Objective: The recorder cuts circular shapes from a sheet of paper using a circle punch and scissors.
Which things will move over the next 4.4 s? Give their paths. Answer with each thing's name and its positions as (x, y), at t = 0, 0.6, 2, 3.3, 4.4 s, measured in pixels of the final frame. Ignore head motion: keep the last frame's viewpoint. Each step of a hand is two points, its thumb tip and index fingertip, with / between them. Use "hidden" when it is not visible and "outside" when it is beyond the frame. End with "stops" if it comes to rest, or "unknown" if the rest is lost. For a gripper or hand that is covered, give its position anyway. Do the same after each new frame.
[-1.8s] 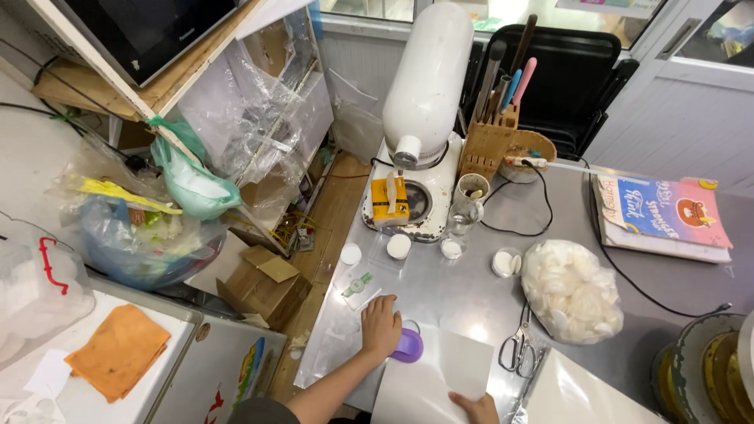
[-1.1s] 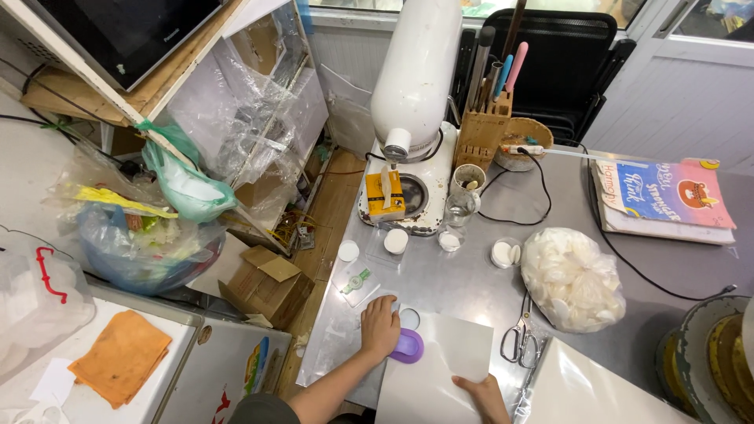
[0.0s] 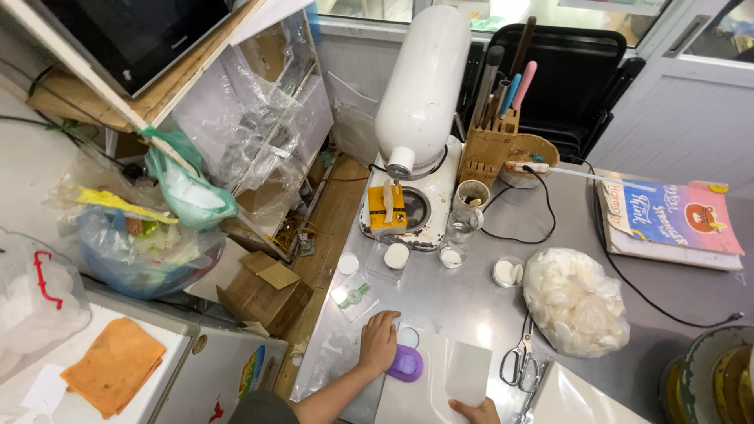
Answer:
glossy white paper sheet with round holes: (438, 380) (441, 377) (441, 375) (441, 366) (445, 362)
left hand: (393, 328)/(396, 314) (408, 333)/(398, 306) (393, 334)/(398, 314) (401, 338)/(392, 313) (393, 333)/(398, 305)
right hand: (450, 401)/(454, 388) (459, 389)/(463, 382) (457, 387)/(460, 378) (463, 361)/(466, 360) (465, 361)/(468, 361)

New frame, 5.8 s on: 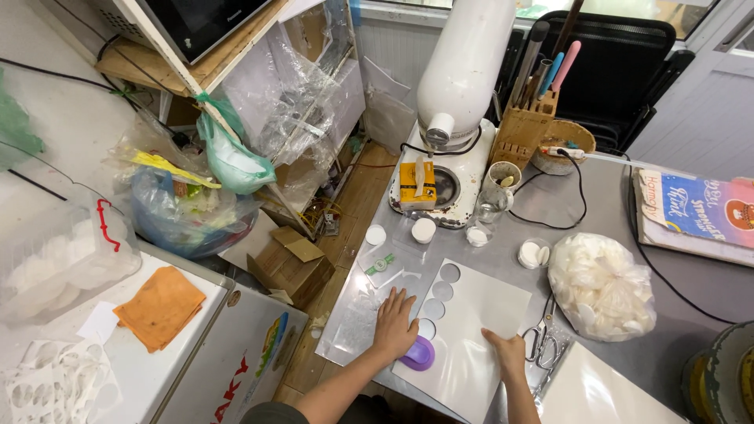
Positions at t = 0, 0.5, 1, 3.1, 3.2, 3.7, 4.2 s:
glossy white paper sheet with round holes: (463, 338) (466, 342) (490, 337) (489, 352) (490, 350) (478, 337) (481, 338)
left hand: (417, 322)/(412, 296) (407, 319)/(420, 300) (409, 320)/(409, 303) (406, 309)/(391, 297) (407, 307)/(391, 296) (397, 306)/(383, 296) (409, 310)/(409, 304)
right hand: (484, 331)/(488, 329) (486, 334)/(490, 337) (510, 337)/(514, 336) (504, 369)/(523, 372) (503, 363)/(518, 364) (493, 350)/(501, 352) (495, 352)/(504, 350)

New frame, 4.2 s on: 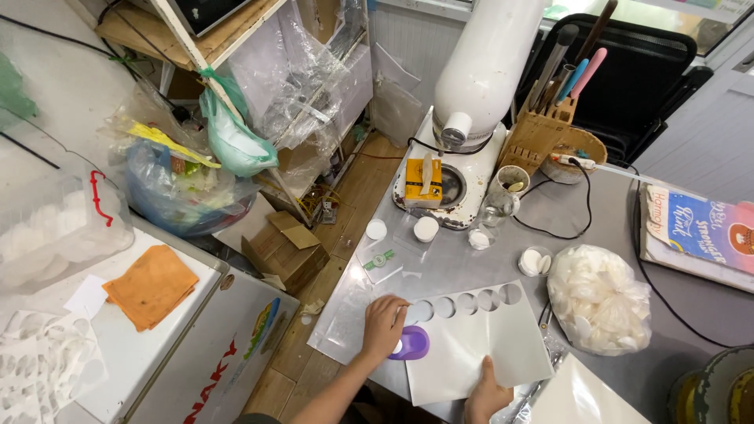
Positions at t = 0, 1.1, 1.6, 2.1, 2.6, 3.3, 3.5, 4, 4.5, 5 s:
left hand: (405, 309)/(405, 303) (410, 316)/(405, 311) (396, 304)/(384, 295) (392, 303)/(381, 293) (392, 300)/(379, 294) (389, 303)/(385, 296) (391, 302)/(390, 304) (392, 303)/(384, 300) (385, 309)/(385, 308) (396, 304)/(382, 295)

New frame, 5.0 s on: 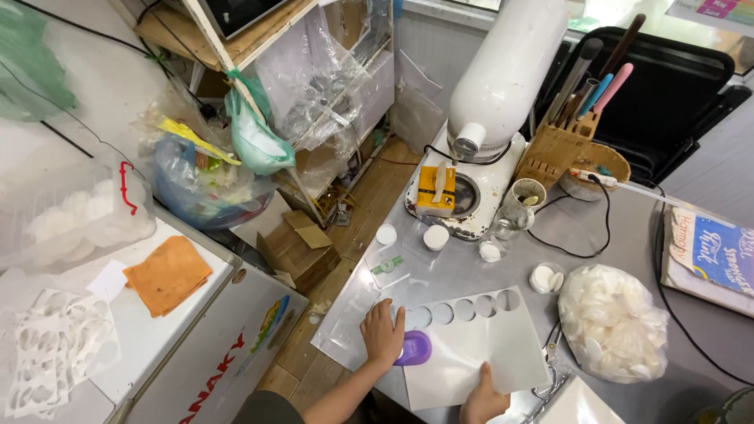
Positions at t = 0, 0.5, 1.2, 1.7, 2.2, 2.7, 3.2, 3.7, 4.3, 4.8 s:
purple circle punch: (413, 347) (412, 349) (410, 346) (411, 349) (410, 346) (409, 348) (412, 347) (412, 345) (416, 365) (414, 364)
glossy white paper sheet with round holes: (471, 346) (475, 348) (466, 331) (468, 327) (459, 324) (458, 323) (457, 322) (458, 323) (464, 321) (466, 324)
left hand: (402, 312)/(390, 302) (406, 317)/(403, 322) (394, 310)/(393, 310) (402, 311)/(392, 303) (390, 306)/(386, 301) (391, 307)/(386, 302) (398, 312)/(385, 294) (392, 313)/(387, 293) (411, 326)/(392, 302) (408, 325)/(391, 302)
right hand: (486, 364)/(495, 364) (489, 363)/(498, 363) (481, 346)/(488, 348) (481, 341)/(487, 343) (474, 339)/(480, 341) (474, 336)/(480, 338) (470, 335)/(475, 337) (475, 336)/(480, 336) (478, 340)/(484, 343) (480, 341)/(486, 344)

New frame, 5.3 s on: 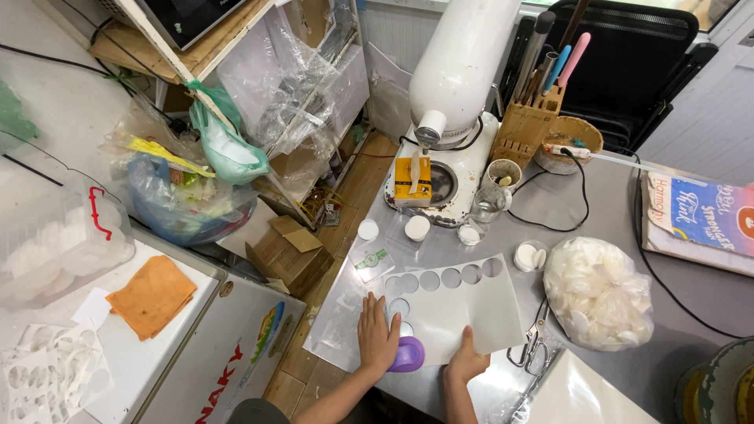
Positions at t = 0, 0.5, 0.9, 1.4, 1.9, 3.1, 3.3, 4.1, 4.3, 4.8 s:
purple circle punch: (406, 355) (404, 351) (448, 341) (429, 303) (430, 304) (421, 295) (419, 296) (429, 298) (426, 299) (413, 296)
glossy white paper sheet with round holes: (454, 311) (452, 307) (466, 311) (466, 303) (469, 301) (490, 276) (504, 266) (553, 275) (564, 281) (582, 305)
left hand: (397, 315)/(380, 296) (391, 316)/(381, 301) (370, 337)/(366, 318) (412, 335)/(396, 305) (423, 396)/(430, 359) (418, 287)/(418, 285) (399, 291)/(411, 289) (399, 297)/(415, 292) (395, 295)/(412, 289) (386, 295)/(403, 289)
right hand: (469, 327)/(474, 328) (466, 324)/(472, 328) (464, 332)/(473, 331) (469, 325)/(477, 326) (471, 319)/(480, 320) (482, 300)/(489, 295) (502, 289)/(513, 284) (555, 288)/(567, 283) (577, 290)/(596, 284) (600, 324)/(613, 317)

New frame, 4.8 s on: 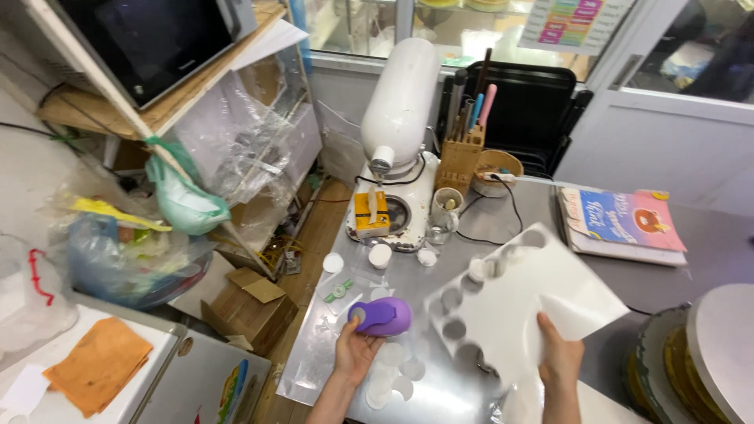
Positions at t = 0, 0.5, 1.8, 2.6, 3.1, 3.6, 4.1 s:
purple circle punch: (381, 317) (387, 327) (334, 334) (398, 333) (384, 334) (360, 319) (402, 324)
glossy white paper sheet with round holes: (525, 304) (561, 405) (464, 326) (474, 314) stops
left hand: (356, 318)/(371, 312) (362, 326)/(374, 322) (306, 344)/(320, 332) (376, 333)/(382, 313) (359, 333)/(374, 325) (334, 316)/(349, 314) (399, 314)/(397, 319)
right hand: (541, 317)/(551, 311) (577, 423)/outside (474, 308)/(484, 274) (414, 308)/(410, 310) (472, 275)/(468, 278) (517, 285)/(519, 283) (412, 352)/(421, 292)

